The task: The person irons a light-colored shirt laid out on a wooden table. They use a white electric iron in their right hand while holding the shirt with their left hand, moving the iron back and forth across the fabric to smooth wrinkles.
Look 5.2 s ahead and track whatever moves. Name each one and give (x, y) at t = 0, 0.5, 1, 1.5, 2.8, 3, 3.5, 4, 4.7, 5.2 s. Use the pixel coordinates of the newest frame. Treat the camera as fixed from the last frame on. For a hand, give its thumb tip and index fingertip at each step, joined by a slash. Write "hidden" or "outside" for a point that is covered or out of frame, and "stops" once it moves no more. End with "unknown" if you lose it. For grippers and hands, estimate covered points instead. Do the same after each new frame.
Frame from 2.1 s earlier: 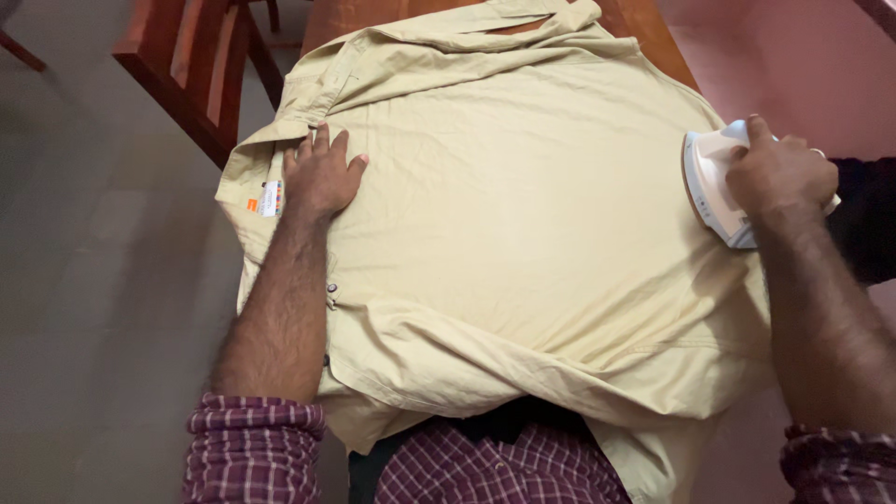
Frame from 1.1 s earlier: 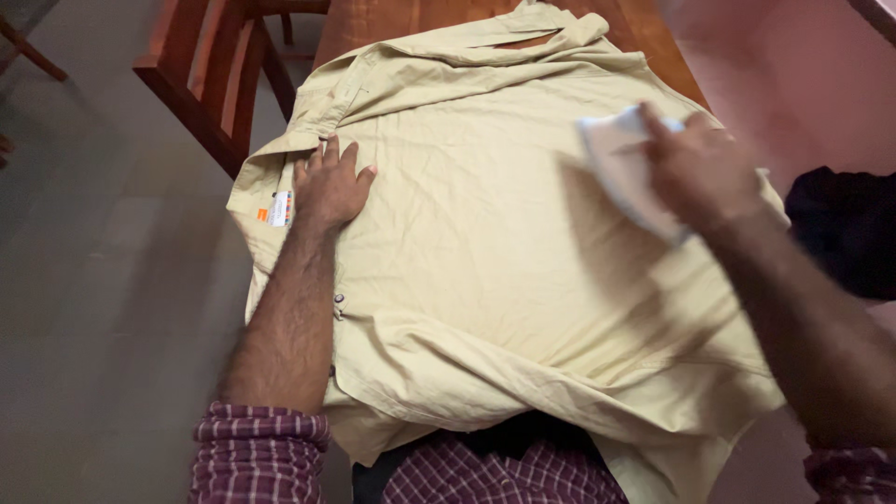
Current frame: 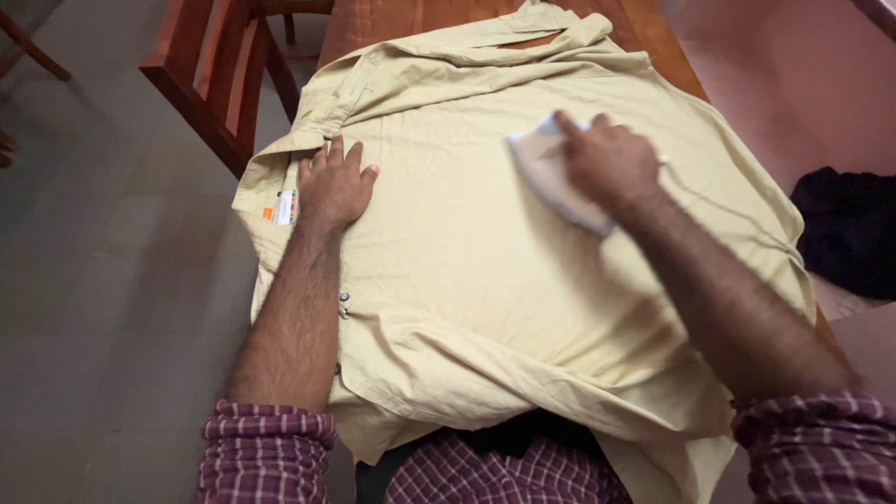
white and blue electric iron: (560, 174) (706, 165) (718, 170) (581, 162) (631, 134) (683, 142) (699, 145) (547, 152) (548, 128) (664, 131)
right hand: (572, 147)/(558, 116) (719, 130)/(729, 104) (733, 132)/(744, 104) (602, 137)/(583, 100) (645, 104)/(650, 80) (701, 117)/(710, 90) (713, 111)/(730, 86) (557, 130)/(547, 96) (554, 101)/(549, 72) (681, 103)/(693, 80)

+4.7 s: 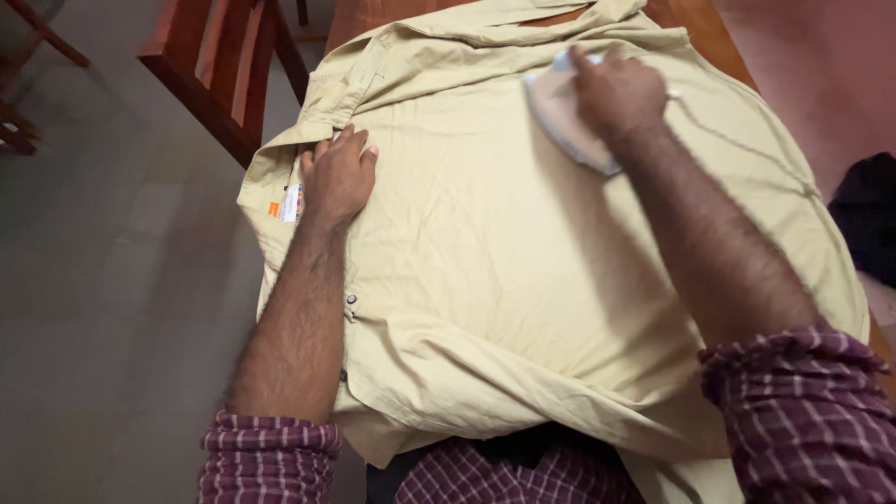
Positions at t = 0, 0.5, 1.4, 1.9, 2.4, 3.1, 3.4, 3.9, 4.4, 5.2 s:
white and blue electric iron: (571, 112) (698, 114) (715, 121) (654, 128) (654, 99) (663, 95) (670, 95) (574, 115) (477, 170) (696, 133)
right hand: (578, 83)/(574, 51) (720, 82)/(735, 56) (737, 90)/(752, 61) (674, 98)/(674, 65) (672, 72)/(675, 41) (682, 71)/(695, 40) (690, 66)/(692, 35) (589, 96)/(575, 52) (491, 150)/(465, 112) (705, 113)/(715, 66)

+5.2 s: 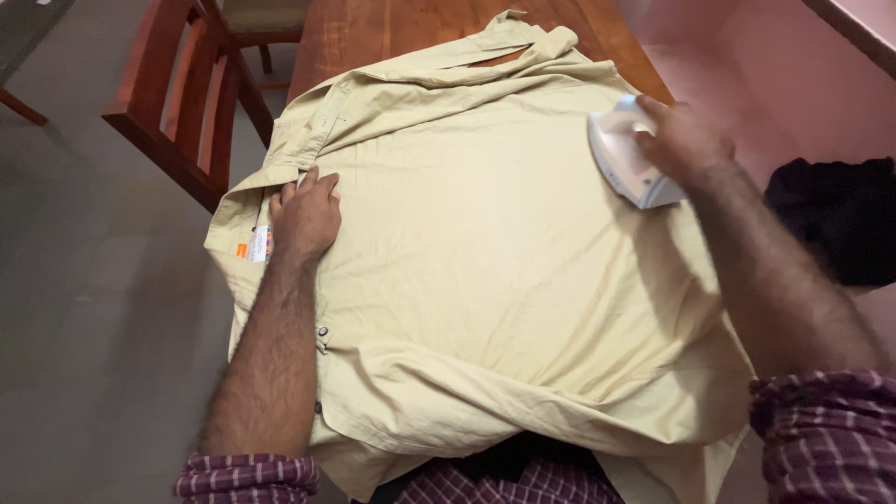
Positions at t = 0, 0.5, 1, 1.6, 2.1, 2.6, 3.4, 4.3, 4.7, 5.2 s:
white and blue electric iron: (633, 155) (663, 157) (607, 142) (446, 226) (583, 167) (675, 163) (555, 161) (527, 220) (650, 201) (701, 206)
left hand: (336, 196)/(335, 176) (336, 196)/(335, 176) (336, 196)/(334, 177) (340, 196)/(338, 175) (340, 196)/(334, 177) (364, 203)/(342, 172) (355, 197)/(347, 175) (356, 196)/(347, 172) (374, 208)/(342, 172) (374, 209)/(339, 171)
right hand: (638, 138)/(641, 97) (668, 144)/(684, 103) (617, 132)/(620, 79) (452, 211)/(428, 175) (589, 145)/(585, 113) (689, 140)/(693, 104) (566, 151)/(571, 106) (539, 203)/(527, 166) (660, 183)/(664, 146) (715, 190)/(724, 150)

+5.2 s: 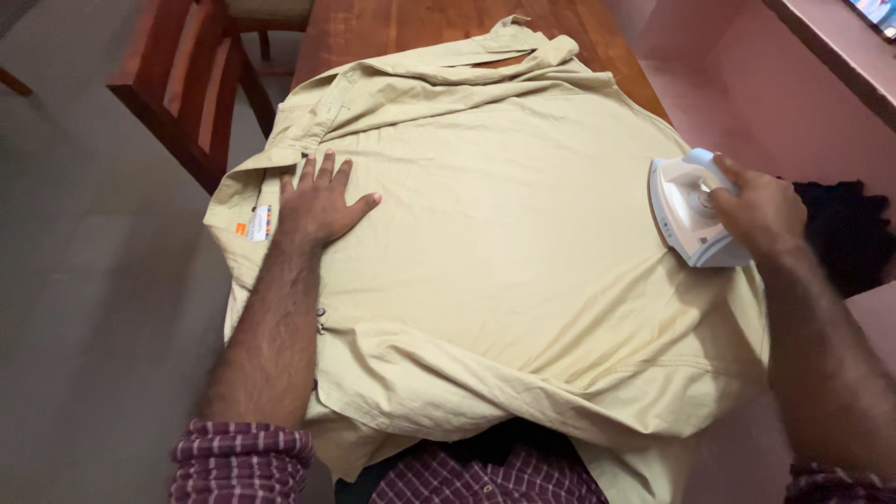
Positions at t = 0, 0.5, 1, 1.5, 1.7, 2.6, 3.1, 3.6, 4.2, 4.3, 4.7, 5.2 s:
white and blue electric iron: (696, 209) (567, 222) (473, 291) (610, 257) (676, 257) (705, 268) (506, 293) (576, 295) (715, 286) (724, 284) (742, 274) (563, 243)
right hand: (710, 194)/(720, 155) (583, 212)/(577, 168) (489, 280)/(466, 244) (627, 245)/(620, 211) (694, 242)/(696, 205) (726, 258)/(728, 216) (526, 285)/(508, 246) (595, 292)/(580, 251) (741, 279)/(741, 235) (749, 276)/(751, 231) (759, 260)/(772, 220) (595, 244)/(570, 211)

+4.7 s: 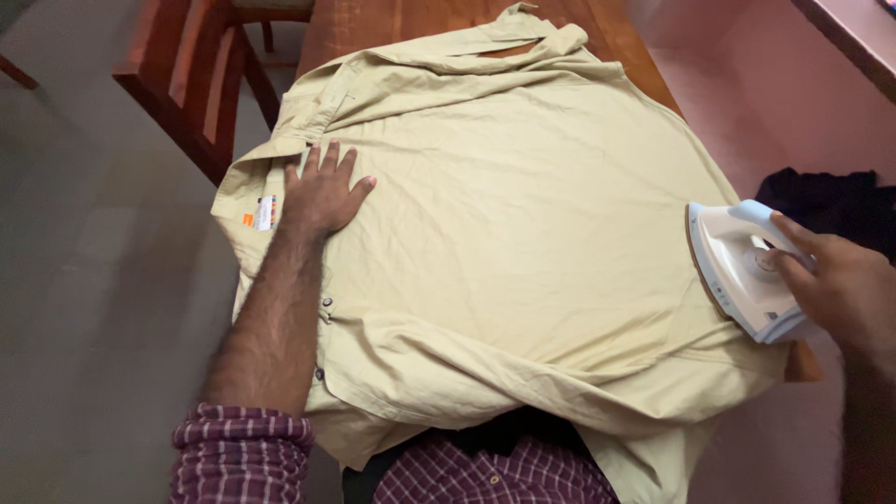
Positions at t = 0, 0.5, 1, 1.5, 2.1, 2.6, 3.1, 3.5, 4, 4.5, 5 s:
white and blue electric iron: (746, 269) (567, 236) (490, 269) (603, 200) (695, 182) (636, 164) (415, 213) (446, 174) (577, 134) (650, 143) (523, 129)
left hand: (372, 179)/(349, 148) (374, 181)/(351, 149) (374, 181)/(351, 151) (374, 181)/(351, 151) (375, 181)/(352, 151) (377, 181)/(354, 150) (331, 144)/(332, 143) (347, 152)/(342, 143) (363, 179)/(348, 152) stops
right hand: (764, 254)/(777, 214) (599, 237)/(575, 203) (510, 258)/(481, 232) (621, 180)/(614, 149) (710, 159)/(720, 129) (651, 147)/(653, 114) (431, 194)/(405, 166) (455, 154)/(438, 126) (588, 112)/(587, 84) (665, 127)/(668, 91) (541, 119)/(530, 73)

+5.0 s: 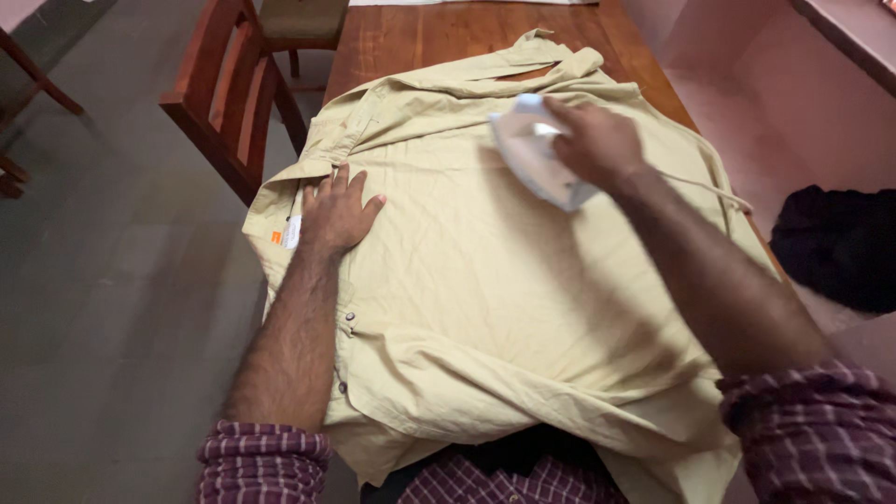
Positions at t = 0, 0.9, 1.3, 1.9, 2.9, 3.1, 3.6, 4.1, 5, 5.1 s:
white and blue electric iron: (540, 153) (527, 142) (611, 138) (631, 147) (485, 161) (540, 152) (650, 156) (612, 149) (500, 174) (531, 166)
right hand: (559, 143)/(547, 99) (541, 127)/(530, 93) (625, 120)/(628, 93) (646, 133)/(651, 95) (497, 147)/(484, 112) (552, 136)/(546, 102) (670, 138)/(674, 109) (629, 136)/(631, 97) (516, 160)/(503, 124) (546, 152)/(537, 116)

